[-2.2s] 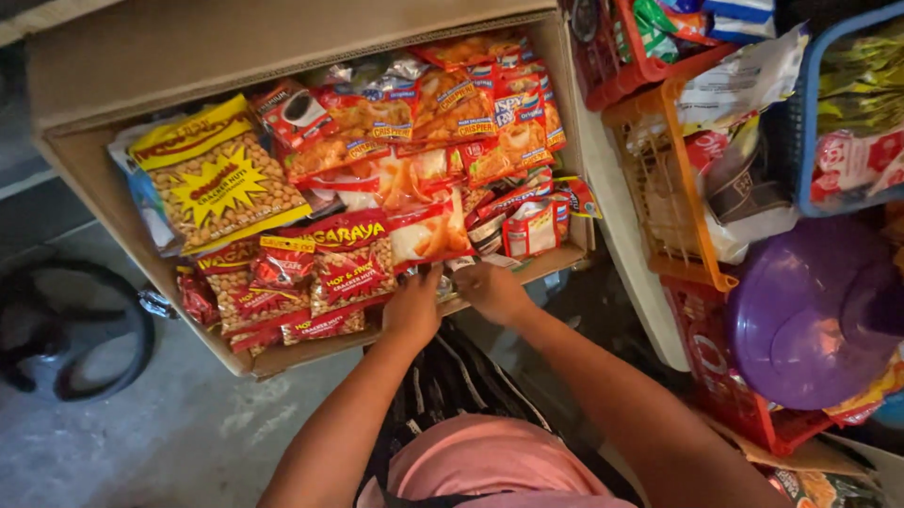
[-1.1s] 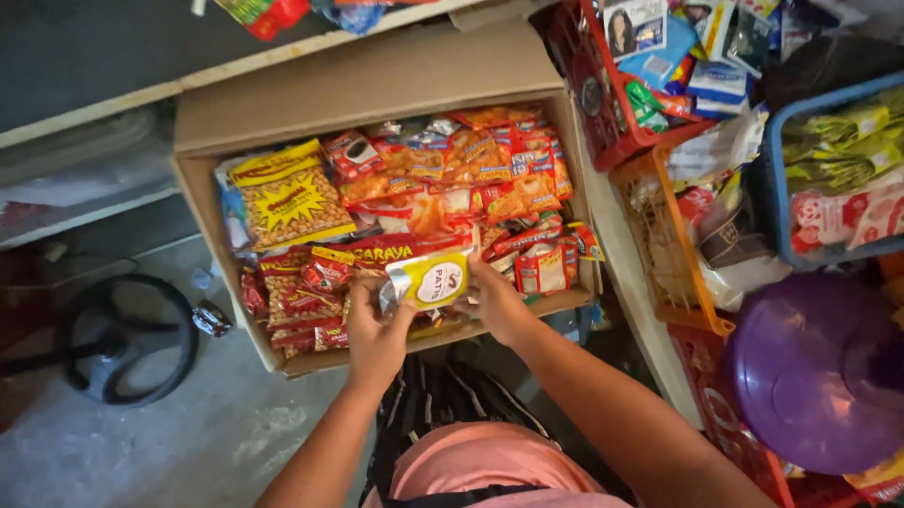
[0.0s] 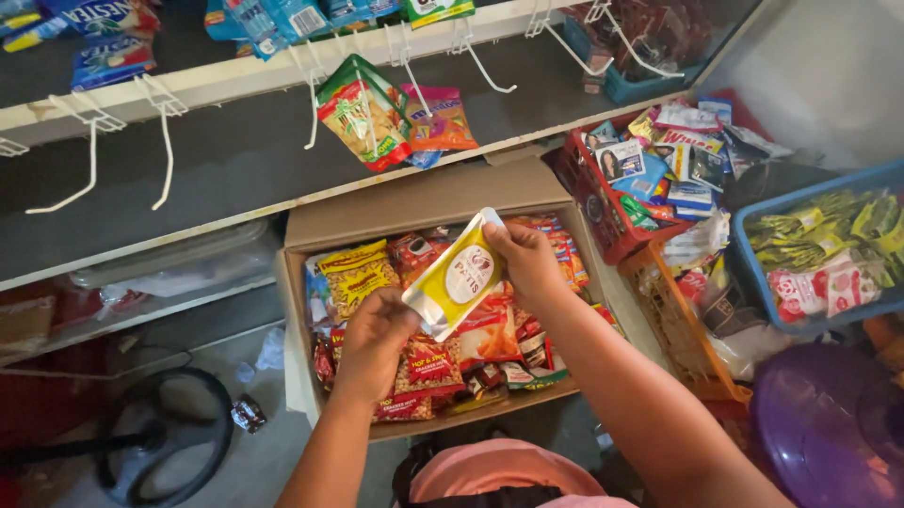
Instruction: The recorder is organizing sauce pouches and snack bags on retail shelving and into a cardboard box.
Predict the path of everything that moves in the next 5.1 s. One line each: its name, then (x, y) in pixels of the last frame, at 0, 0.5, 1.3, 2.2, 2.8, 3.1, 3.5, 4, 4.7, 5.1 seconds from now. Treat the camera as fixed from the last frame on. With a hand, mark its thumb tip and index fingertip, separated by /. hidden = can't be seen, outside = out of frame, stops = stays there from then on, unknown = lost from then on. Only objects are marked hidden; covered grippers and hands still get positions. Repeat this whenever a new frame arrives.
yellow patis sauce pouch: (460, 275) (423, 241) outside outside outside outside outside outside stops
left hand: (411, 315)/(405, 297) (356, 275)/(362, 266) outside outside outside outside outside outside (480, 300)/(474, 294) (477, 400)/(472, 392)
right hand: (492, 227)/(480, 236) (447, 194)/(446, 211) outside outside outside outside outside (382, 26)/outside (484, 292)/(481, 283) (500, 374)/(494, 370)

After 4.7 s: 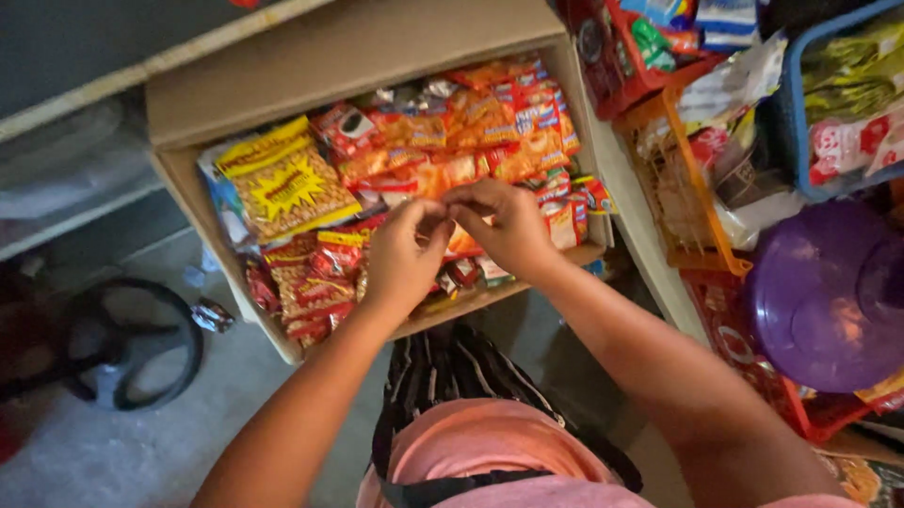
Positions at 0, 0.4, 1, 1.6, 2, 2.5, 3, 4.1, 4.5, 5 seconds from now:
yellow patis sauce pouch: hidden hidden hidden (451, 303) (441, 303) (393, 287) (69, 65) hidden hidden hidden
left hand: (450, 223)/(441, 215) (455, 308)/(450, 299) (446, 330)/(452, 296) (445, 302)/(442, 295) (430, 269)/(424, 268) (273, 222)/(310, 243) unknown
right hand: (454, 213)/(449, 200) (480, 282)/(473, 278) (475, 318)/(464, 298) (460, 311)/(454, 288) (442, 293)/(439, 288) (415, 258)/(401, 272) outside unknown

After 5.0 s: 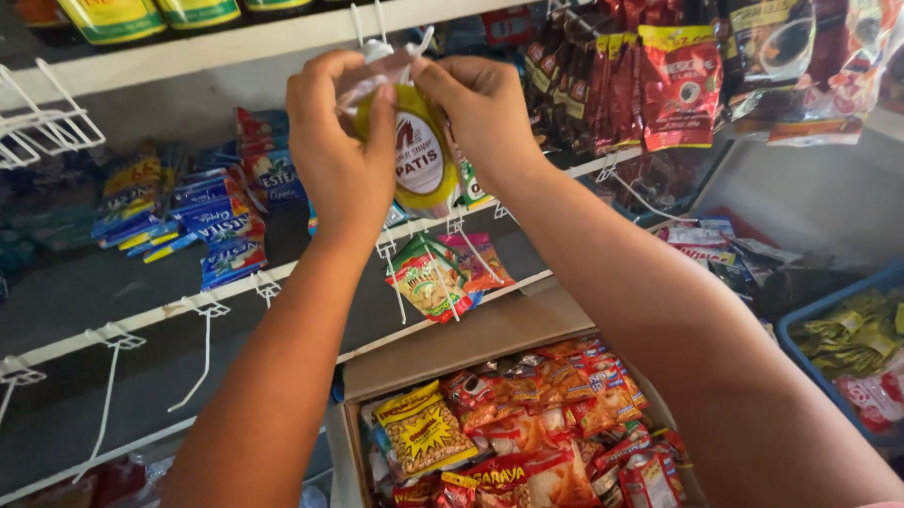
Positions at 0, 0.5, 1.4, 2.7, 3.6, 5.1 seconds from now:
left hand: (385, 89)/(357, 63) (368, 75)/(352, 72) (427, 221)/(417, 222) outside outside (453, 383)/(453, 371)

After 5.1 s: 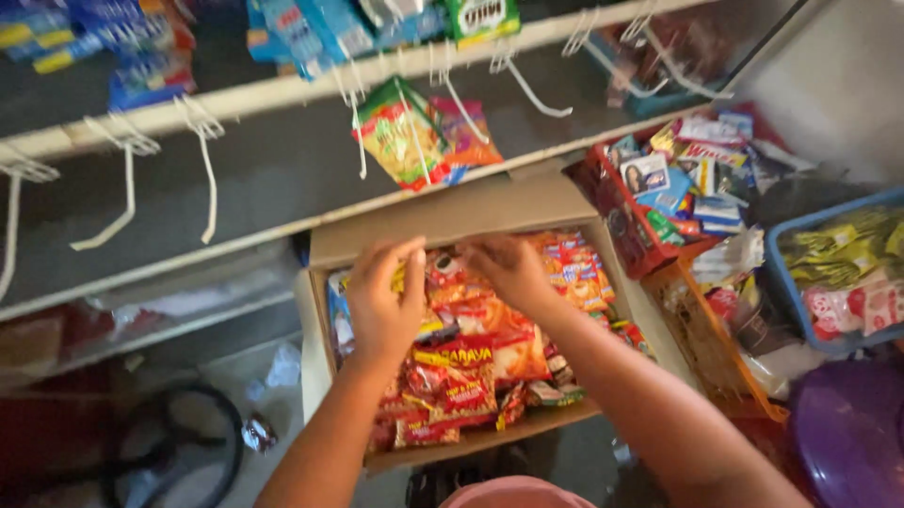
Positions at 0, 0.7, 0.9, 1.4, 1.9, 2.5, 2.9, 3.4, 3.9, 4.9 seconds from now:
yellow patis sauce pouch: hidden hidden hidden outside outside (438, 179) hidden hidden hidden hidden
white wire display hook: hidden hidden outside outside outside outside (660, 204) outside (868, 185) (818, 63)
left hand: (417, 253)/(418, 241) outside outside outside outside (480, 96)/(511, 69) (660, 289)/(707, 283) outside (865, 240)/outside (819, 95)/(844, 80)
right hand: (470, 255)/(465, 248) outside outside outside outside outside (638, 121)/(626, 116) (806, 205)/(797, 198) (792, 161)/(781, 158) (779, 70)/(794, 68)

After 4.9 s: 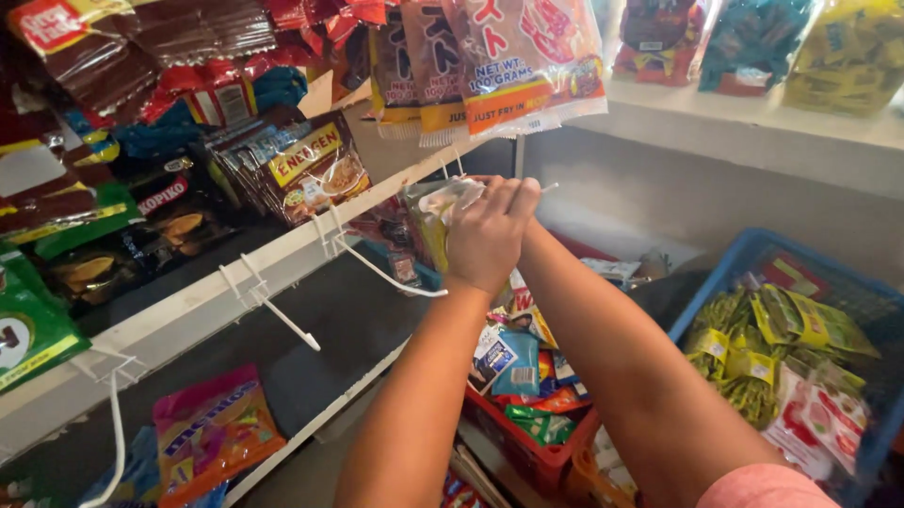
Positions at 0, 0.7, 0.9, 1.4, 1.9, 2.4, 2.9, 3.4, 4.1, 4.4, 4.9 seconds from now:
white wire display hook: (487, 183) (462, 164) (453, 167) (460, 173) (454, 186) (503, 184) stops
white wire display hook: (370, 265) (370, 265) (370, 265) (370, 265) (370, 265) (370, 265) (398, 251) (415, 290) outside hidden hidden
left hand: (521, 207)/(529, 186) (500, 190)/(509, 164) (496, 187)/(502, 162) (486, 193)/(491, 174) (479, 211)/(484, 191) (499, 294)/(500, 269) (425, 263)/(444, 261) (446, 306)/(454, 300) outside outside unknown
right hand: (483, 191)/(497, 183) (468, 172)/(487, 157) (461, 189)/(479, 169) (454, 197)/(464, 181) (462, 211)/(460, 206) (503, 257)/(495, 264) (454, 271)/(442, 257) (472, 347)/(454, 327) unknown

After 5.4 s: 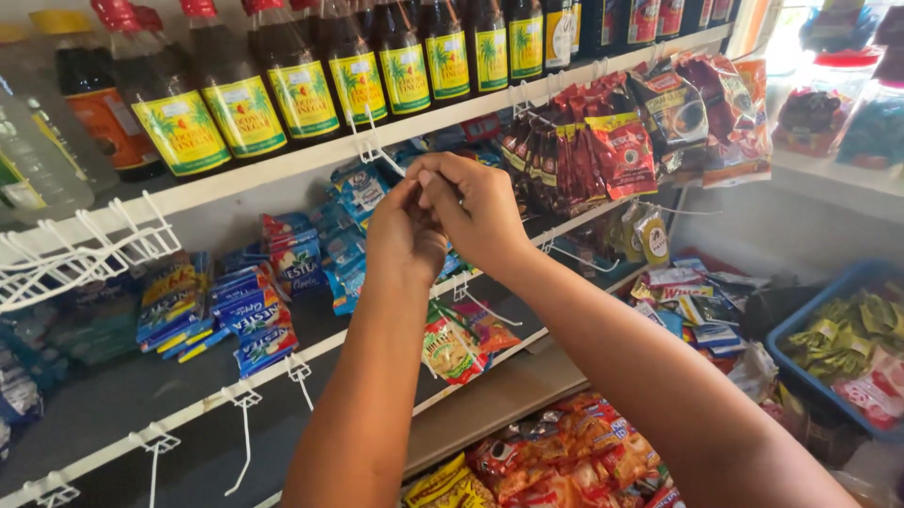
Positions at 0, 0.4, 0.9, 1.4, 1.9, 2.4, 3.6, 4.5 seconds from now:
white wire display hook: (390, 161) (386, 168) (381, 177) (371, 185) (368, 191) hidden hidden hidden
left hand: (408, 176)/(420, 172) (404, 178)/(412, 182) (402, 188)/(408, 185) (402, 196)/(406, 206) (436, 225)/(439, 238) (502, 346)/(510, 338) (512, 490)/(498, 477) (502, 491)/(492, 480)
right hand: (426, 176)/(413, 174) (416, 171)/(404, 172) (411, 179)/(400, 182) (406, 198)/(398, 190) (441, 232)/(432, 205) (509, 348)/(498, 344) outside outside/(546, 504)

